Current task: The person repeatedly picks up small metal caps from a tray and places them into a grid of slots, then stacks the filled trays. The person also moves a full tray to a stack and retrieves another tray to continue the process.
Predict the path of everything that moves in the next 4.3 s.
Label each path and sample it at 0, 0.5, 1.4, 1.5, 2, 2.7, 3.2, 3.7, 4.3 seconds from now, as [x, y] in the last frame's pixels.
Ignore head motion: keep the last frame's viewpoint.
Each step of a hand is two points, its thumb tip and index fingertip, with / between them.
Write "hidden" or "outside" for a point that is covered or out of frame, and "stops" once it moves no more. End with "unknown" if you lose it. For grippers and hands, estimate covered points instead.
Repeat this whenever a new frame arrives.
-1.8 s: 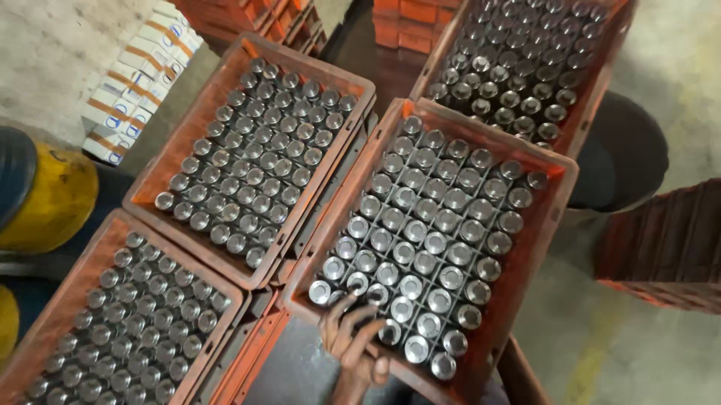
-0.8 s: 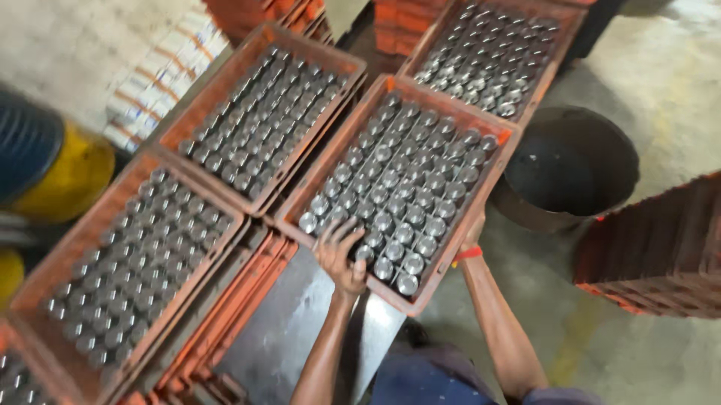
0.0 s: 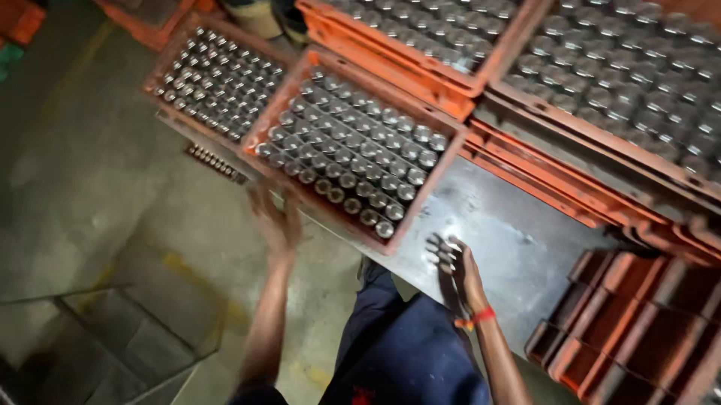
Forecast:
orange crate of metal cylinders: [351, 152] [343, 166] [372, 205] [392, 219] [503, 256] [514, 249] [501, 249] stops
left hand: [292, 189]/[277, 179] [287, 115]/[284, 111] [315, 153]/[314, 155] [328, 170]/[328, 171] [413, 197]/[409, 193] [570, 373]/[570, 358] outside outside outside/[543, 385]
right hand: [467, 242]/[448, 234] [424, 189]/[413, 188] [459, 232]/[446, 231] [494, 245]/[480, 241] [549, 370]/[558, 366] outside outside outside outside

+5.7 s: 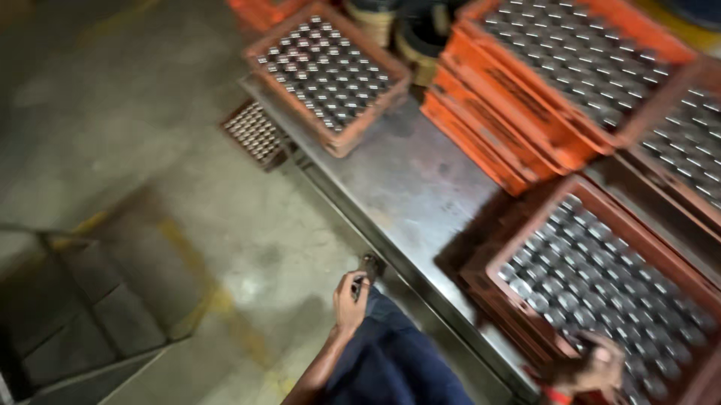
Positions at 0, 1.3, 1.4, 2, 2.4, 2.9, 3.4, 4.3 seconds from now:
orange crate of metal cylinders: [324, 73] [333, 89] [330, 88] [361, 141] [387, 160] [384, 135] stops
left hand: [368, 279]/[364, 273] [300, 46]/[300, 51] [299, 48]/[301, 54] [318, 108]/[311, 113] [343, 123]/[334, 127] [400, 133]/[401, 120] [425, 125]/[418, 107] [402, 132]/[412, 120]
right hand: [600, 336]/[585, 324] [384, 125]/[378, 141] [385, 130]/[379, 142] [418, 192]/[414, 199] [443, 211]/[437, 223] [428, 154]/[443, 152] [416, 117]/[423, 118] [416, 144]/[424, 135]

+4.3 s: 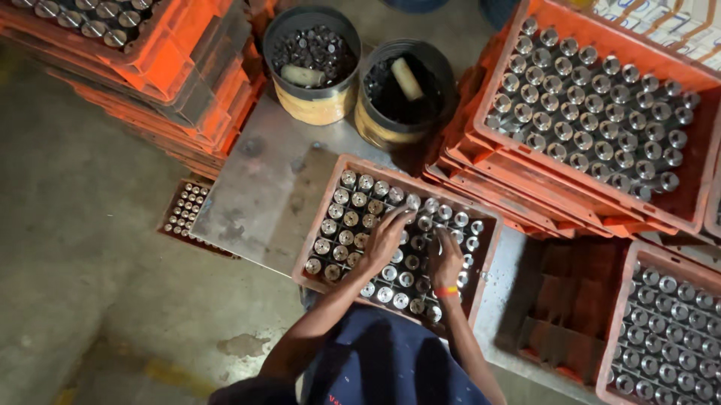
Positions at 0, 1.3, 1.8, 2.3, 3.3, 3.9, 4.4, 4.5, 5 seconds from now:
shiny metal cylinder: hidden hidden hidden hidden hidden hidden [455, 296] [438, 302] hidden
left hand: [408, 220]/[416, 206] [401, 239]/[402, 225] [407, 241]/[396, 227] [401, 228]/[395, 222] [383, 242]/[384, 234] [388, 281]/[382, 268] [387, 261]/[392, 267] [394, 271]/[393, 265] [399, 267]/[403, 255]
right hand: [432, 234]/[438, 220] [426, 251]/[431, 241] [418, 239]/[424, 234] [462, 247]/[458, 242] [464, 262]/[457, 257] [408, 286]/[411, 277] [448, 289]/[452, 279] [426, 297]/[434, 284] [440, 283]/[446, 272]

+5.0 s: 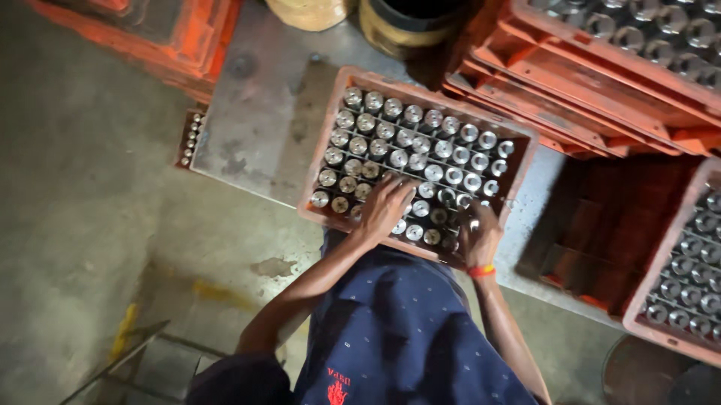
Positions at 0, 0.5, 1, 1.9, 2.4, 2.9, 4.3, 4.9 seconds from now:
left hand: [414, 196]/[418, 183] [474, 137]/[460, 115] [467, 113]/[462, 106] [471, 136]/[458, 113] [464, 113]/[460, 115] [457, 155]/[470, 139] [448, 183]/[441, 167] [454, 175]/[445, 176]
right hand: [459, 212]/[467, 199] [478, 135]/[488, 125] [577, 157]/[558, 148] [495, 136]/[514, 127] [556, 158]/[558, 149] [495, 170]/[505, 154] [466, 187]/[471, 176] [517, 189]/[513, 178]

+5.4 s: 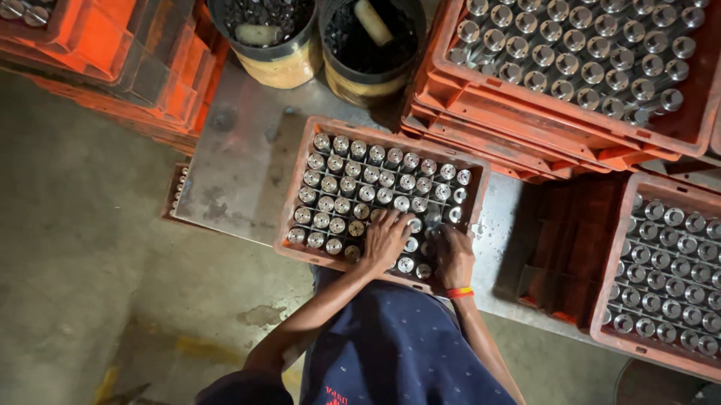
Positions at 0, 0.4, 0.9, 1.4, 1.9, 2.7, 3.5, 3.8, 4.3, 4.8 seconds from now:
shiny metal cylinder: hidden hidden [409, 236] [421, 221] [421, 221] hidden hidden hidden hidden hidden
left hand: [411, 226]/[409, 214] [420, 225]/[414, 214] [411, 246]/[411, 225] [408, 252]/[403, 236] [413, 247]/[404, 236] [409, 228]/[435, 217] [438, 215]/[438, 207] [442, 220]/[442, 215] [453, 217]/[451, 204] [458, 201]/[449, 196]
right hand: [438, 237]/[444, 225] [433, 234]/[441, 226] [440, 246]/[452, 235] [432, 255]/[438, 247] [451, 261]/[459, 253] [445, 267]/[455, 253] [462, 271]/[474, 258] [445, 269]/[452, 250] [454, 238]/[459, 219] [492, 248]/[484, 234]

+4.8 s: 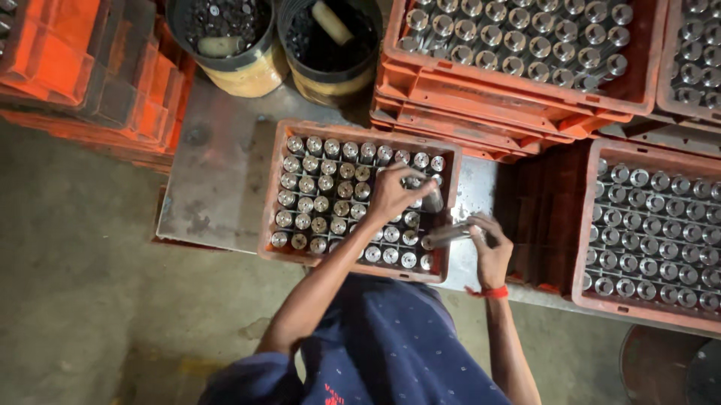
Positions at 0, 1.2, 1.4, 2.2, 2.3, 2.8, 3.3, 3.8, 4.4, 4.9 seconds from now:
bucket of small metal caps: [228, 37] [228, 37] [228, 37] [228, 37] [228, 37] [228, 37] [245, 28] [260, 77] [259, 93] [231, 90]
left hand: [434, 187]/[426, 184] [319, 222]/[317, 215] [296, 233]/[295, 227] [276, 229]/[268, 221] [268, 220]/[253, 212] [294, 218]/[286, 204] [306, 230]/[296, 210] [306, 227]/[299, 215] [299, 220]/[294, 212] [283, 207]/[275, 202]
right hand: [473, 229]/[465, 217] [440, 185]/[451, 176] [492, 183]/[490, 178] [403, 222]/[404, 202] [387, 203]/[393, 177] [301, 73]/[316, 47] [224, 24]/[235, 10] [246, 90]/[258, 76] [239, 87]/[252, 85] [229, 26]/[240, 36]

